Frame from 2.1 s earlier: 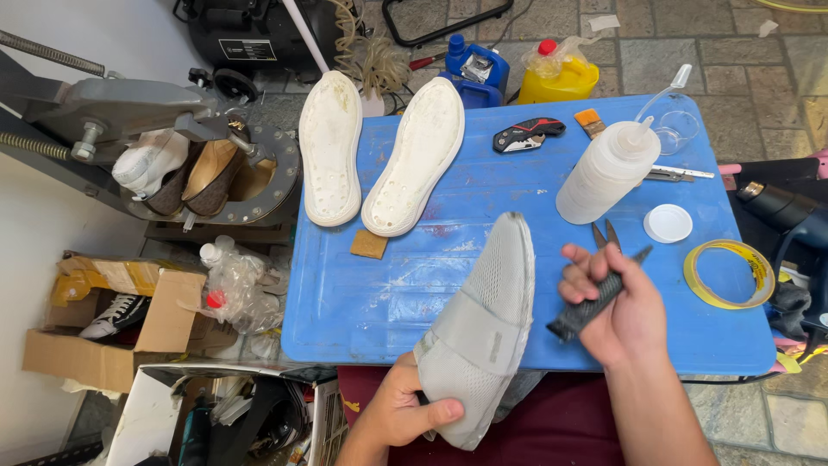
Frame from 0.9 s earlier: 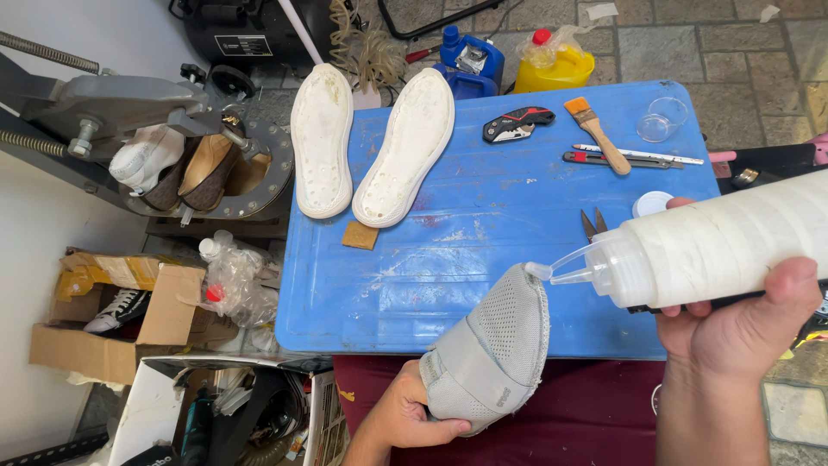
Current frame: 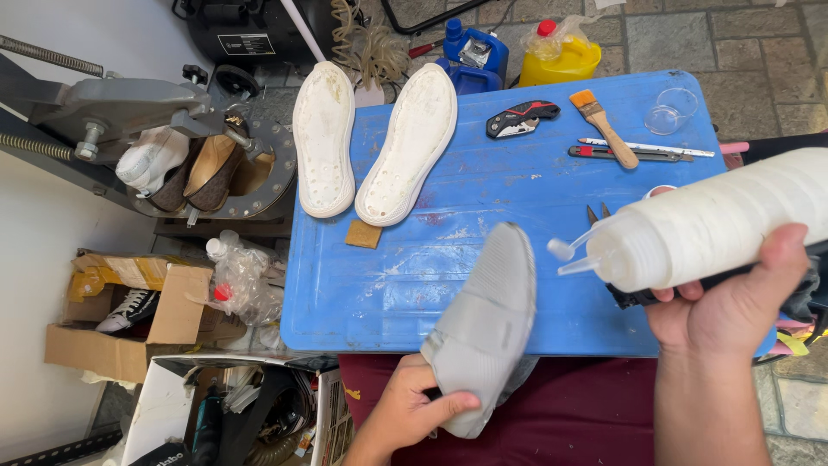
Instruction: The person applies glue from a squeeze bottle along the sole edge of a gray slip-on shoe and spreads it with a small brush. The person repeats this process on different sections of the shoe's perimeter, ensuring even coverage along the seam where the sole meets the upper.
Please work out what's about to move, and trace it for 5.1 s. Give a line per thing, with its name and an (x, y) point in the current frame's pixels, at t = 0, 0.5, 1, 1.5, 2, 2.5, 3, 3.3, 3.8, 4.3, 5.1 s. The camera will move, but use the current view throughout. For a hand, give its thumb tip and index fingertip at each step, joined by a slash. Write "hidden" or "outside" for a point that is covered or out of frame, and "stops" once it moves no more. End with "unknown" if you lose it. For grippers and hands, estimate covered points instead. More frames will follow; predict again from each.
gray slip-on shoe: (484, 331) (447, 315) (455, 315) (486, 340) (487, 344) (485, 344) (485, 345) (484, 344) stops
white glue squeeze bottle: (718, 220) (647, 212) (647, 215) (688, 209) (688, 213) (689, 213) (687, 214) (688, 217) (689, 223) (686, 229) (682, 239)
small black brush: (673, 290) (628, 270) (632, 271) (683, 263) (677, 267) (678, 267) (679, 269) (681, 273) (684, 280) (680, 286) (674, 294)
left hand: (472, 404)/(475, 385) (451, 353)/(383, 287) (450, 318)/(444, 258) (465, 373)/(476, 310) (465, 378)/(477, 316) (463, 378)/(475, 317) (463, 377)/(475, 316) (461, 374)/(474, 313) (460, 373)/(473, 312) (460, 372)/(472, 309) (459, 367)/(468, 306)
right hand: (811, 235)/(694, 213) (722, 198)/(659, 192) (716, 204)/(654, 195) (744, 215)/(685, 205) (729, 219)/(677, 212) (733, 219)/(680, 216) (728, 221)/(681, 216) (731, 225)/(680, 222) (731, 230)/(682, 221) (731, 235)/(674, 223) (718, 251)/(667, 234)

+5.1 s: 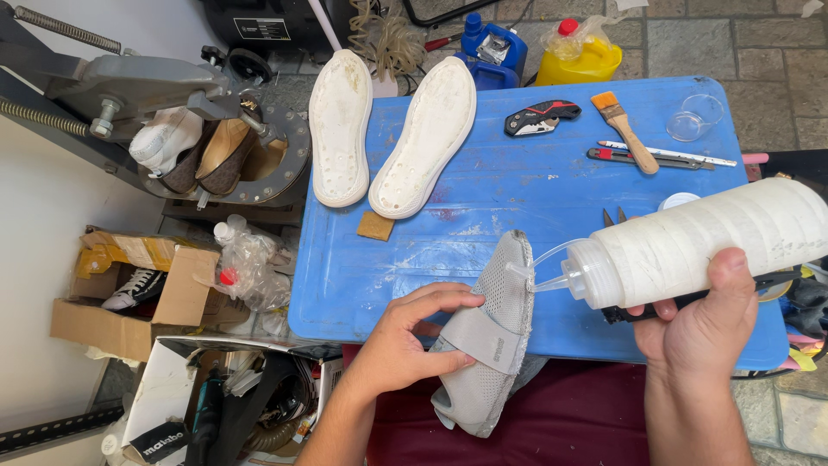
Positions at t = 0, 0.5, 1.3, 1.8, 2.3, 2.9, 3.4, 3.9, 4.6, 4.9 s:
gray slip-on shoe: (488, 337) (486, 334) (486, 333) (484, 330) (485, 329) (483, 328) (479, 325) (473, 339) (490, 356) (501, 357)
white glue squeeze bottle: (701, 243) (701, 247) (696, 254) (692, 258) (687, 261) (679, 265) (660, 276) (587, 221) (597, 159) (597, 159)
small black brush: (691, 299) (691, 303) (685, 309) (683, 313) (682, 313) (676, 317) (662, 326) (595, 272) (591, 255) (654, 254)
left hand: (467, 362)/(479, 301) (465, 358)/(477, 296) (466, 357)/(477, 293) (466, 353)/(477, 289) (467, 352)/(476, 286) (468, 348)/(474, 282) (463, 337)/(467, 273) (458, 353)/(462, 291) (471, 380)/(481, 322) (479, 382)/(491, 326)
right hand: (739, 257)/(686, 238) (737, 260)/(683, 243) (732, 264)/(678, 245) (732, 266)/(676, 246) (722, 268)/(668, 250) (713, 270)/(664, 251) (688, 280)/(647, 254) (645, 194)/(600, 198) (621, 186)/(566, 205) (738, 213)/(635, 216)

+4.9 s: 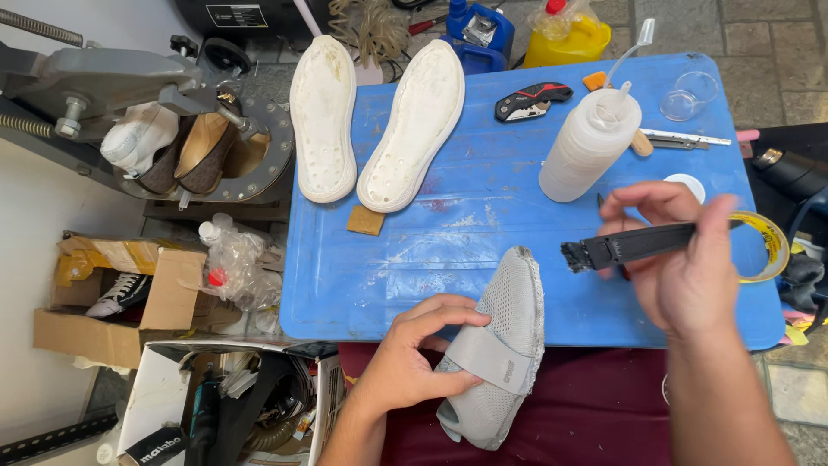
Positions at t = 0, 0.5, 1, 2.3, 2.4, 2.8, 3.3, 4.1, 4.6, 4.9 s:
gray slip-on shoe: (497, 352) (500, 349) (501, 348) (501, 348) (502, 346) (502, 346) (499, 343) (497, 339) stops
small black brush: (649, 242) (670, 268) (660, 278) (660, 273) (660, 274) (662, 281) (661, 291) (675, 287) (659, 287) (656, 290)
left hand: (475, 378)/(486, 321) (479, 381)/(490, 323) (481, 380)/(492, 320) (480, 373)/(493, 315) (480, 371)/(493, 313) (480, 371)/(494, 310) (480, 367)/(491, 307) (477, 361)/(486, 298) (478, 358)/(486, 295) (477, 356)/(484, 292)
right hand: (734, 198)/(629, 203) (631, 271)/(634, 248) (615, 282)/(619, 258) (624, 281)/(623, 264) (625, 282)/(625, 263) (626, 287)/(626, 271) (621, 297)/(624, 278) (634, 296)/(638, 282) (622, 296)/(624, 282) (622, 302)/(623, 283)

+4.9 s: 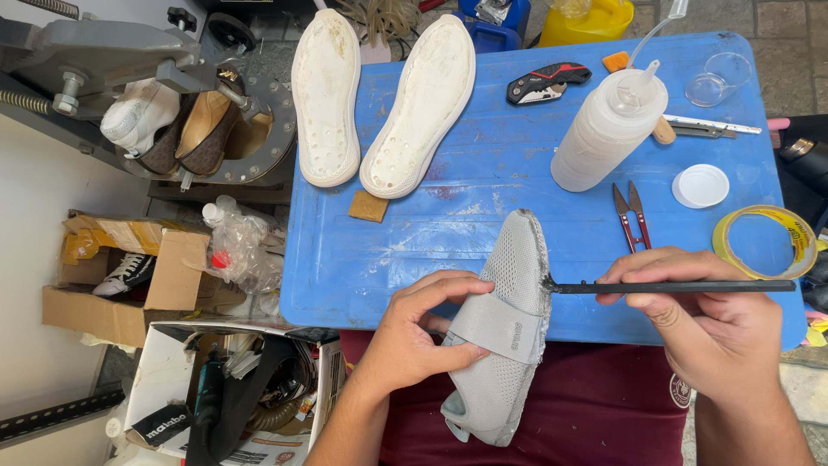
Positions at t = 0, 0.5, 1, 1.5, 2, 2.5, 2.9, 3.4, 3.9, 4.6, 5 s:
gray slip-on shoe: (501, 329) (499, 327) (500, 324) (501, 319) (500, 315) (498, 312) (497, 310) (502, 309) (504, 303) (503, 297) (502, 294)
small black brush: (670, 287) (667, 286) (665, 289) (668, 294) (666, 299) (662, 302) (658, 312) (677, 306) (668, 303) stops
left hand: (478, 351)/(488, 285) (480, 350)/(489, 284) (482, 345)/(490, 277) (487, 337)/(488, 270) (489, 330)/(489, 265) (487, 327)/(486, 260) (486, 323)/(484, 256) (491, 320)/(489, 256) (491, 310)/(488, 248) (492, 303)/(486, 240) (492, 298)/(483, 235)
right hand: (634, 298)/(635, 278) (636, 301)/(633, 281) (636, 302)/(631, 282) (635, 307)/(633, 287) (630, 309)/(629, 290) (630, 312)/(629, 292) (627, 322)/(626, 305) (637, 311)/(643, 302) (633, 309)/(636, 300) stops

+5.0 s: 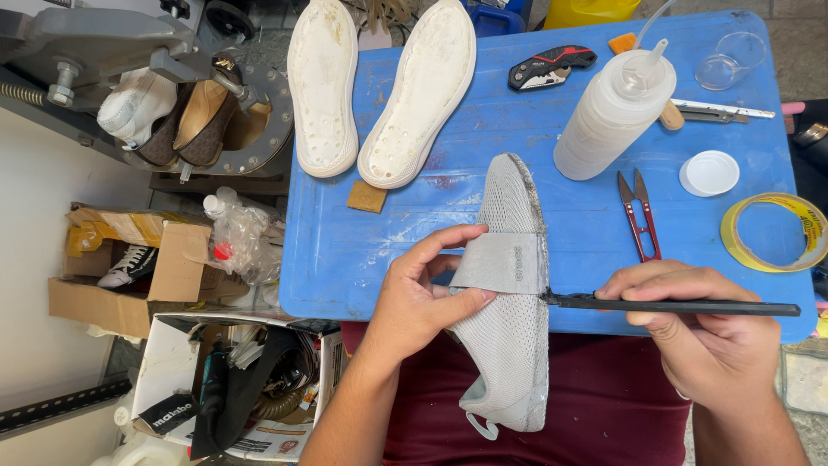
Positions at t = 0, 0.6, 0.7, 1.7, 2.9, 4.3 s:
gray slip-on shoe: (503, 291) (502, 287) (502, 287) (503, 287) (500, 278) (509, 220)
small black brush: (671, 306) (668, 309) (668, 309) (669, 316) (675, 340) (611, 292)
left hand: (493, 296)/(484, 230) (490, 291)/(482, 227) (489, 290)/(480, 227) (490, 290)/(482, 226) (483, 277)/(471, 214) (513, 309)/(454, 294)
right hand: (636, 312)/(639, 300) (633, 317)/(635, 298) (632, 319)/(634, 301) (630, 319)/(632, 302) (642, 351)/(637, 328) (532, 304)/(591, 291)

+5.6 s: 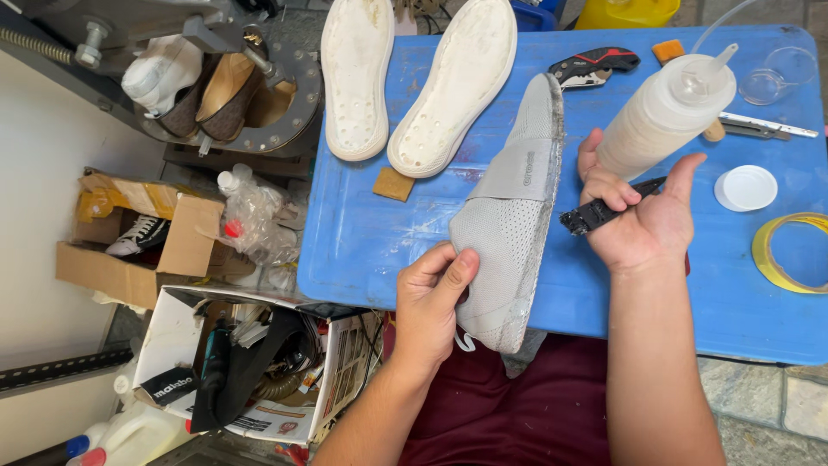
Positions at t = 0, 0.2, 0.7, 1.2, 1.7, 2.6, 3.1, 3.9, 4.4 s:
gray slip-on shoe: (512, 217) (507, 219) (516, 222) (524, 230) (526, 228) (522, 223) (519, 219) (514, 209) (506, 206)
white glue squeeze bottle: (664, 119) (647, 111) (770, 237) (764, 262) (768, 264) (760, 292) (757, 309) (752, 327) (752, 340)
small black brush: (613, 205) (612, 200) (760, 295) (825, 331) outside outside outside outside outside
left hand: (471, 255)/(483, 253) (466, 257)/(479, 251) (479, 250)/(492, 248) (487, 252)/(501, 260) (489, 254)/(502, 264) (486, 248)/(495, 266) (485, 244)/(492, 264) (478, 234)/(494, 240) (471, 228)/(489, 235)
right hand: (711, 145)/(597, 141) (676, 128)/(612, 120) outside/(789, 223) (791, 295)/(806, 234) (795, 296)/(806, 251) (772, 317)/(809, 249) (761, 334)/(808, 266) (748, 349)/(796, 282) (745, 363)/(783, 288)

